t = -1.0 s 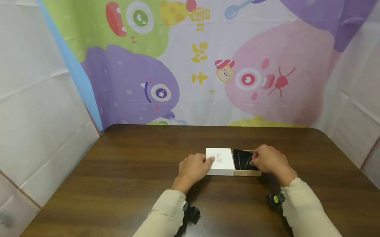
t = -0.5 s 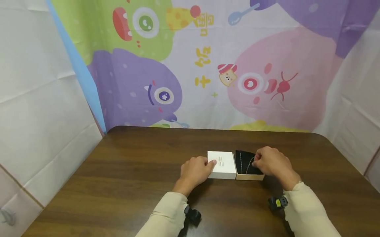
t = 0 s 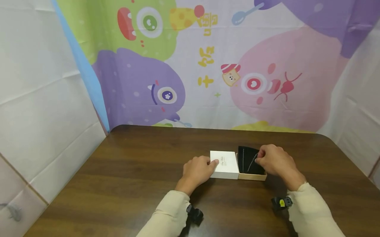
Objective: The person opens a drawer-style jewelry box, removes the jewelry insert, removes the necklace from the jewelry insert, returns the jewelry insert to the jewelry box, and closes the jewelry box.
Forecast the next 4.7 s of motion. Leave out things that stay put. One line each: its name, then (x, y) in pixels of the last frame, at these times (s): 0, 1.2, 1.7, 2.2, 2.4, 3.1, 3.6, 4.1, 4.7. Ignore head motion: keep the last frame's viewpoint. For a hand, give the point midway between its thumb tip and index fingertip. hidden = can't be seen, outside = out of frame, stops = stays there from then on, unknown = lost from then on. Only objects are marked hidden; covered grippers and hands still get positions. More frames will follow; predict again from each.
black foam jewelry insert: (250, 161) (250, 158) (250, 155) (249, 153) (249, 151) (248, 149) (248, 146) stops
silver pendant necklace: (247, 164) (247, 161) (246, 159) (245, 156) (245, 154) (243, 153) (243, 151) stops
right hand: (252, 158) (253, 154) (253, 150) (253, 149) (253, 148) (252, 146) stops

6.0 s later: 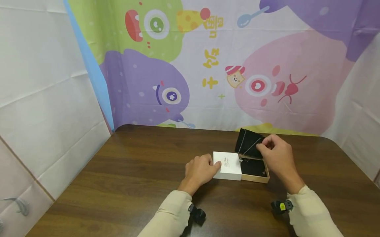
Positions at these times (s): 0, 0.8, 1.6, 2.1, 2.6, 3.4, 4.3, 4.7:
black foam jewelry insert: (249, 144) (247, 144) (244, 144) (242, 143) (242, 144) (241, 144) (238, 145) (237, 145)
silver pendant necklace: (244, 149) (242, 149) (239, 150) (237, 149) (237, 150) (235, 150) (232, 151) (232, 151)
left hand: (212, 163) (211, 160) (211, 157) (211, 155) (217, 158) (226, 156) (225, 158) (225, 160)
right hand: (255, 144) (253, 144) (250, 145) (249, 145) (248, 145) (247, 145) (244, 146) (243, 146)

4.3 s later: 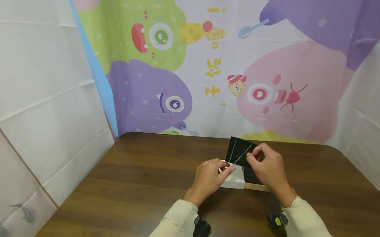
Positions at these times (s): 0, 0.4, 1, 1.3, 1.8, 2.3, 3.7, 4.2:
black foam jewelry insert: (240, 152) (240, 152) (242, 151) (242, 152) (242, 157) (244, 164) (242, 174) (243, 175)
silver pendant necklace: (235, 158) (234, 158) (235, 155) (233, 153) (232, 155) (229, 156) (224, 158) (223, 159)
left hand: (228, 165) (228, 167) (225, 166) (224, 162) (220, 157) (217, 153) (214, 149) (213, 148)
right hand: (247, 153) (246, 153) (248, 153) (248, 153) (250, 154) (250, 155) (247, 160) (246, 161)

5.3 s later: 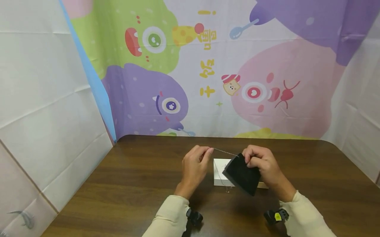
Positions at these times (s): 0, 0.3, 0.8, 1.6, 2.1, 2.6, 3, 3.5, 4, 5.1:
black foam jewelry insert: (243, 174) (243, 173) (244, 172) (246, 171) (247, 170) (247, 171) (246, 170) (245, 169) (243, 166) (243, 163)
silver pendant necklace: (218, 165) (218, 164) (216, 166) (214, 161) (214, 159) (203, 181) (203, 178) (202, 177) (201, 174) (199, 174)
left hand: (209, 149) (209, 149) (208, 148) (206, 145) (205, 144) (203, 144) (202, 143) (198, 140) (194, 138) (188, 135)
right hand: (244, 161) (244, 160) (246, 159) (247, 158) (247, 157) (247, 157) (248, 157) (247, 156) (246, 155) (245, 153)

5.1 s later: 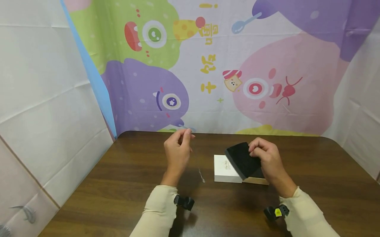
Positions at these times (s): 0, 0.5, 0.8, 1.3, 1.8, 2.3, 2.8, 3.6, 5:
left hand: (189, 131) (188, 132) (188, 132) (190, 133) (190, 135) (191, 138) (194, 141) (195, 143) (194, 152)

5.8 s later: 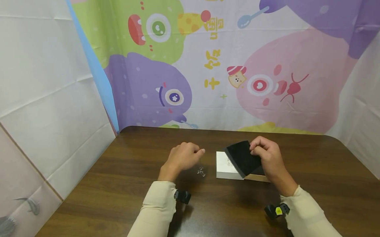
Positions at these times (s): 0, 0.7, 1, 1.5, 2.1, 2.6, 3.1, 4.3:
left hand: (197, 153) (197, 157) (197, 158) (198, 161) (201, 164) (201, 165) (203, 163) (204, 163)

